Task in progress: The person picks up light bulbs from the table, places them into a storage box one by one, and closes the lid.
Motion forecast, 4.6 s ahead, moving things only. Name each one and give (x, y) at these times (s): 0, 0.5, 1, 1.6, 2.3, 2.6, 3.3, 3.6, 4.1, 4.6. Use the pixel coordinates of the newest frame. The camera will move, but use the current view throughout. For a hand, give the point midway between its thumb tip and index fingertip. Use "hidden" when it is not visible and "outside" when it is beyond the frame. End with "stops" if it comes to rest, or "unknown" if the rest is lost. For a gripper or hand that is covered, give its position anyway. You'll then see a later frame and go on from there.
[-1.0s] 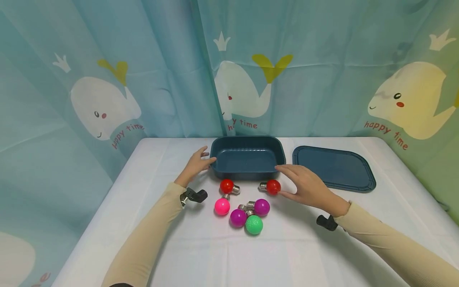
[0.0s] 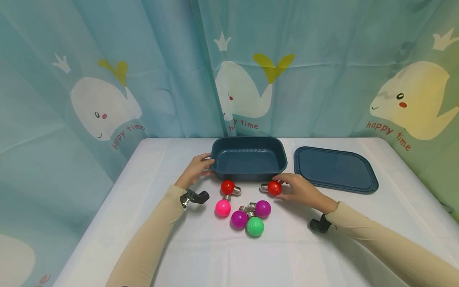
red light bulb: (273, 188) (275, 188) (280, 174) (268, 147) (240, 139) (234, 142) (228, 152) (228, 154) stops
right hand: (275, 190) (277, 190) (282, 178) (270, 149) (241, 140) (235, 143) (229, 152) stops

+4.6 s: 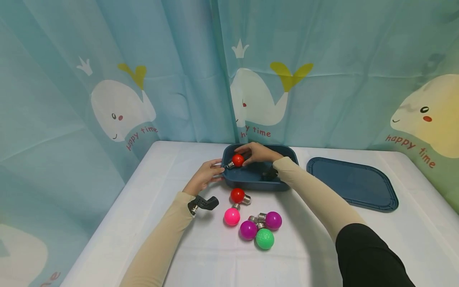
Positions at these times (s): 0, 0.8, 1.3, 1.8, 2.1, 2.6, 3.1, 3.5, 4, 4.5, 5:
purple light bulb: (272, 220) (272, 220) (272, 220) (272, 220) (272, 220) (272, 220) (272, 220) (272, 218) (273, 215) (276, 211) (282, 194)
right hand: (238, 159) (250, 155) (264, 174) (274, 200) (274, 212) (271, 219) (269, 223) (270, 221) (274, 218) (277, 213) (283, 197)

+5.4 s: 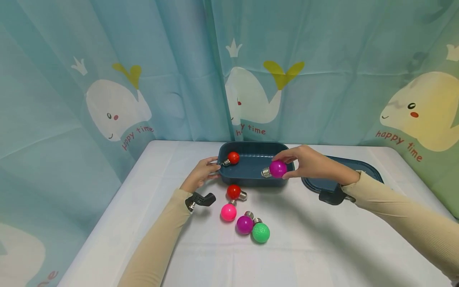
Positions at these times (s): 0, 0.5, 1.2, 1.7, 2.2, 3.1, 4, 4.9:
purple light bulb: (277, 169) (267, 149) (257, 145) (254, 150) (254, 154) stops
right hand: (278, 171) (268, 150) (258, 145) (255, 150) (255, 154) (255, 157) (263, 148) (266, 187)

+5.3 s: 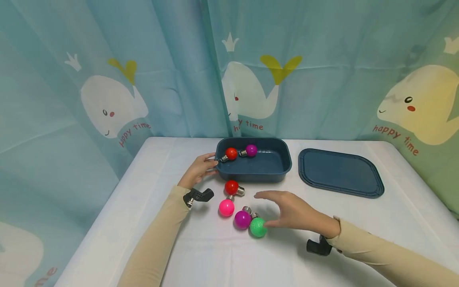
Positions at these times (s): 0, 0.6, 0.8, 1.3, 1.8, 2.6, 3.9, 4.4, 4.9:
green light bulb: (258, 226) (259, 226) (259, 225) (261, 217) (264, 213) (277, 186) (246, 147) (238, 158) (233, 164)
right hand: (259, 212) (251, 226) (252, 226) (260, 220) (264, 215) (279, 188) (247, 148) (238, 157) (233, 165)

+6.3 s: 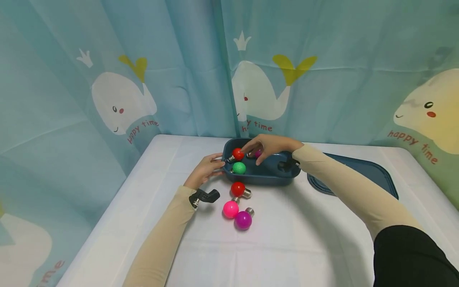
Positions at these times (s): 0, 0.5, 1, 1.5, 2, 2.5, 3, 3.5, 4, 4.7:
purple light bulb: (244, 219) (244, 219) (244, 219) (244, 219) (244, 219) (244, 218) (246, 216) (256, 211) (268, 190) (269, 155)
right hand: (248, 159) (256, 166) (259, 188) (253, 209) (248, 216) (247, 216) (251, 213) (260, 207) (274, 187) (274, 152)

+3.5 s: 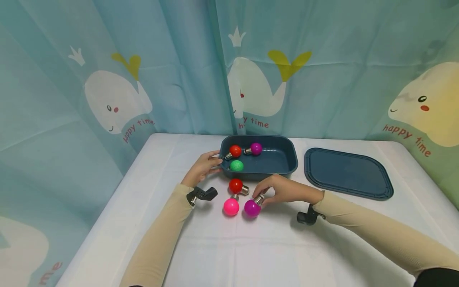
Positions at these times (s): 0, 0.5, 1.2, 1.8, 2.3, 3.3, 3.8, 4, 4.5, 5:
purple light bulb: (253, 207) (266, 187) (266, 152) (255, 149) (253, 151) (261, 157) stops
right hand: (257, 203) (271, 184) (270, 149) (260, 145) (258, 149) (267, 154) (268, 156) (268, 155) (272, 147) (269, 148)

